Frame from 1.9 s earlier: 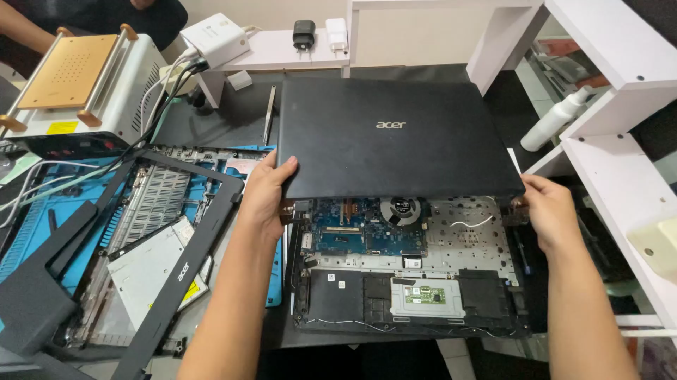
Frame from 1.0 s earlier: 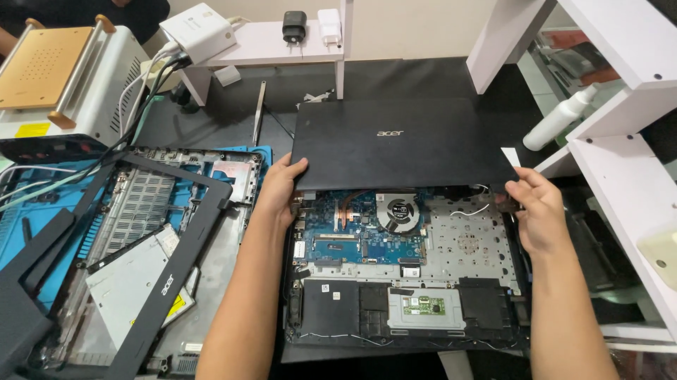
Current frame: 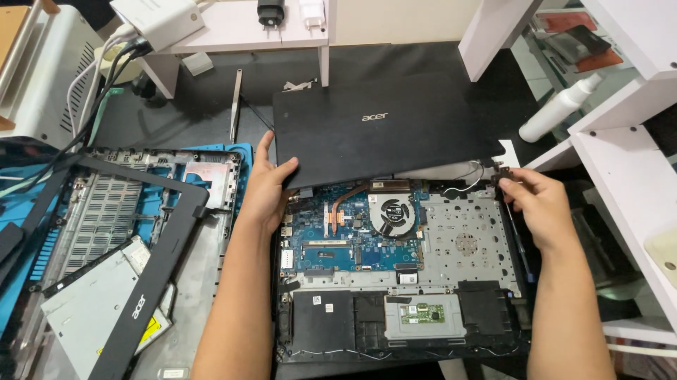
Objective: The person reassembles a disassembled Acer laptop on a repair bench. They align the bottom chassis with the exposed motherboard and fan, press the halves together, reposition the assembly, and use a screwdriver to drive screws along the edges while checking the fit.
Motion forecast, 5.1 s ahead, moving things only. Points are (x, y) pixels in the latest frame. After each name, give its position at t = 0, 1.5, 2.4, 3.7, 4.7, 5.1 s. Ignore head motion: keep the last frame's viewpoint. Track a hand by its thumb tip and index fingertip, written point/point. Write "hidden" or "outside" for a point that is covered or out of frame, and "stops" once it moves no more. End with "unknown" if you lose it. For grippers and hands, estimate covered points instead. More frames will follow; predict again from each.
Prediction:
black Acer laptop lid: (381, 129) (372, 126) (376, 107) (377, 117) (393, 116) (392, 120)
left hand: (295, 160)/(272, 131) (277, 160)/(278, 130) (265, 162)/(265, 125) (280, 171)/(276, 124) (303, 181)/(288, 133) (301, 180)/(288, 134)
right hand: (504, 183)/(502, 174) (537, 178)/(506, 169) (421, 166)/(432, 155) (496, 136)/(489, 131) (497, 153)/(489, 137) (495, 153)/(485, 139)

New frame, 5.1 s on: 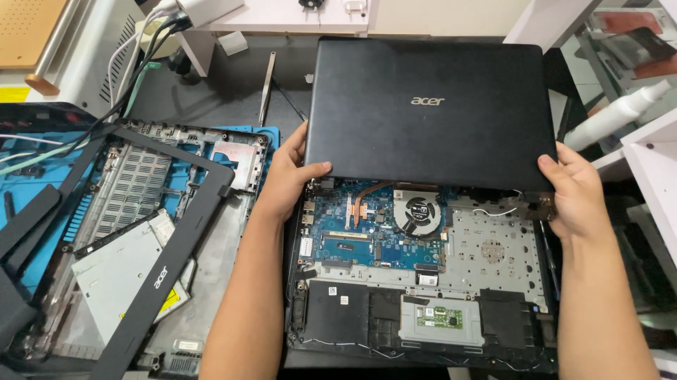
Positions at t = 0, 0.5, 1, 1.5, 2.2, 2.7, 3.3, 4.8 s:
black Acer laptop lid: (432, 112) (427, 117) (425, 125) (423, 128) (426, 120) (433, 107) (452, 90) (453, 105)
left hand: (329, 169)/(319, 119) (329, 168)/(323, 123) (329, 165)/(323, 127) (329, 161)/(325, 128) (329, 161)/(320, 124) (329, 165)/(314, 115) (324, 158)/(308, 108) (326, 147)/(322, 131)
right hand: (540, 157)/(531, 140) (537, 157)/(526, 143) (541, 155)/(527, 147) (537, 157)/(521, 148) (542, 154)/(527, 144) (539, 165)/(539, 141) (546, 161)/(570, 138) (555, 158)/(573, 123)

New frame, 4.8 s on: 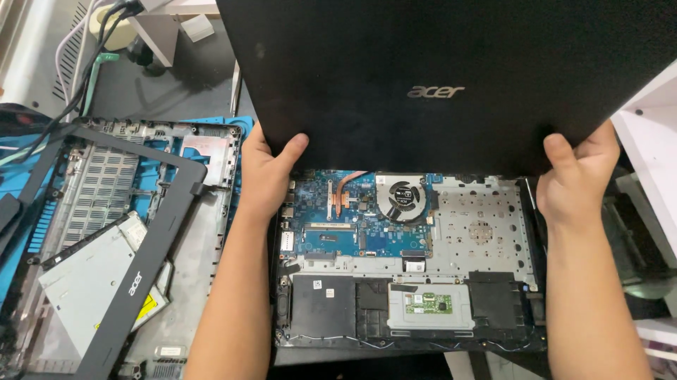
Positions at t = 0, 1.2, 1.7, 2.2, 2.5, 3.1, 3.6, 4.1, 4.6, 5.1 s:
black Acer laptop lid: (436, 84) (441, 89) (446, 99) (446, 105) (441, 108) (435, 114) (433, 100) (435, 99) (423, 96) (410, 87)
left hand: (304, 136)/(298, 120) (309, 140)/(302, 124) (310, 148)/(305, 136) (316, 150)/(306, 141) (313, 151)/(304, 141) (306, 137)/(298, 120) (306, 132)/(292, 101) (307, 131)/(293, 102) (298, 139)/(286, 106) (307, 151)/(294, 102)
right hand: (544, 138)/(564, 99) (554, 143)/(569, 98) (570, 144)/(576, 96) (590, 130)/(587, 92) (577, 135)/(574, 97) (573, 122)/(580, 92) (557, 123)/(578, 90) (558, 123)/(573, 97) (544, 126)/(564, 83) (521, 126)/(519, 94)

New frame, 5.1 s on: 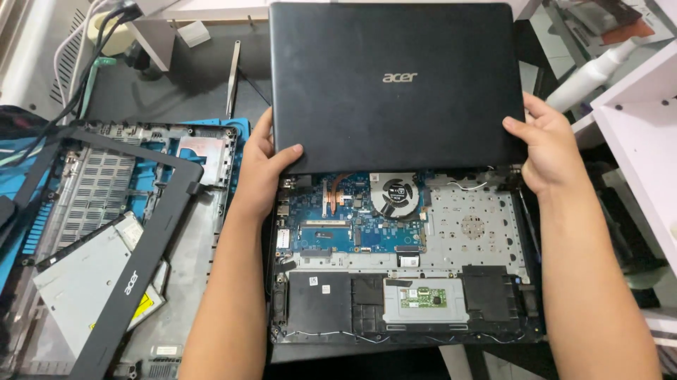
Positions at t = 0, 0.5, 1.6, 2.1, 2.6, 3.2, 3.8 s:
black Acer laptop lid: (398, 87) (392, 114) (388, 113) (390, 108) (412, 137) outside outside
left hand: (300, 148)/(288, 102) (299, 152)/(296, 121) (300, 149)/(282, 116) (298, 146)/(285, 112) (211, 175)/(191, 118) outside/(145, 366) outside/(213, 355)
right hand: (504, 121)/(501, 92) (496, 134)/(486, 117) (491, 128)/(497, 115) (503, 131)/(503, 117) (593, 180)/(569, 150) (542, 361)/(502, 299) (563, 338)/(484, 284)

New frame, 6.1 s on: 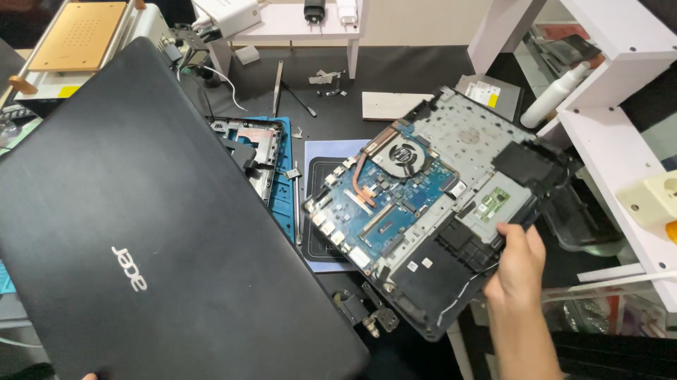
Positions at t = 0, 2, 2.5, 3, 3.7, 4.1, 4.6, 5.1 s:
black Acer laptop lid: hidden hidden hidden (225, 223) (311, 174) (407, 217) (408, 141) (414, 129)
laptop base with exposed motherboard and fan: (439, 206) (406, 179) (415, 183) (412, 182) (440, 171) stops
right hand: (505, 224)/(505, 204) (399, 102)/(408, 116) (382, 109)/(387, 119) (376, 123)/(390, 120) (570, 65)/(604, 4) (540, 178)/(523, 143) (516, 135)/(501, 120) (503, 129)/(492, 124)

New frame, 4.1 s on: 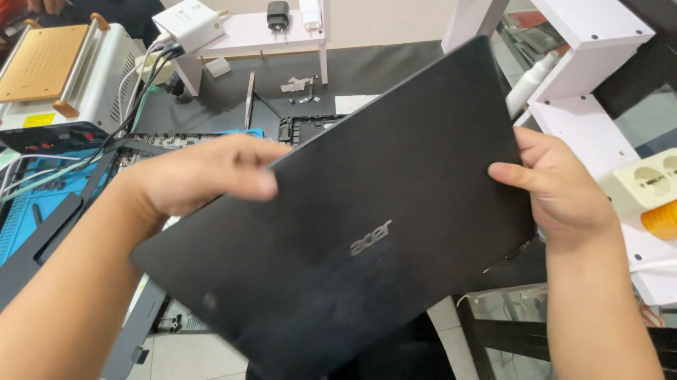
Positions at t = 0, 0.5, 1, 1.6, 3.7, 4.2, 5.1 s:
black Acer laptop lid: (354, 222) (361, 140) (373, 127) (354, 135) (340, 274) (372, 296) (402, 312)
left hand: (273, 192)/(302, 188) (246, 157)/(255, 140) (284, 142)/(289, 144) (264, 187)/(270, 177) (263, 313)/(273, 290) unknown
right hand: (491, 169)/(475, 133) (473, 124)/(459, 110) (467, 119)/(456, 113) (540, 133)/(557, 111) (511, 268)/(485, 253) (493, 273)/(496, 244) (482, 267)/(507, 237)

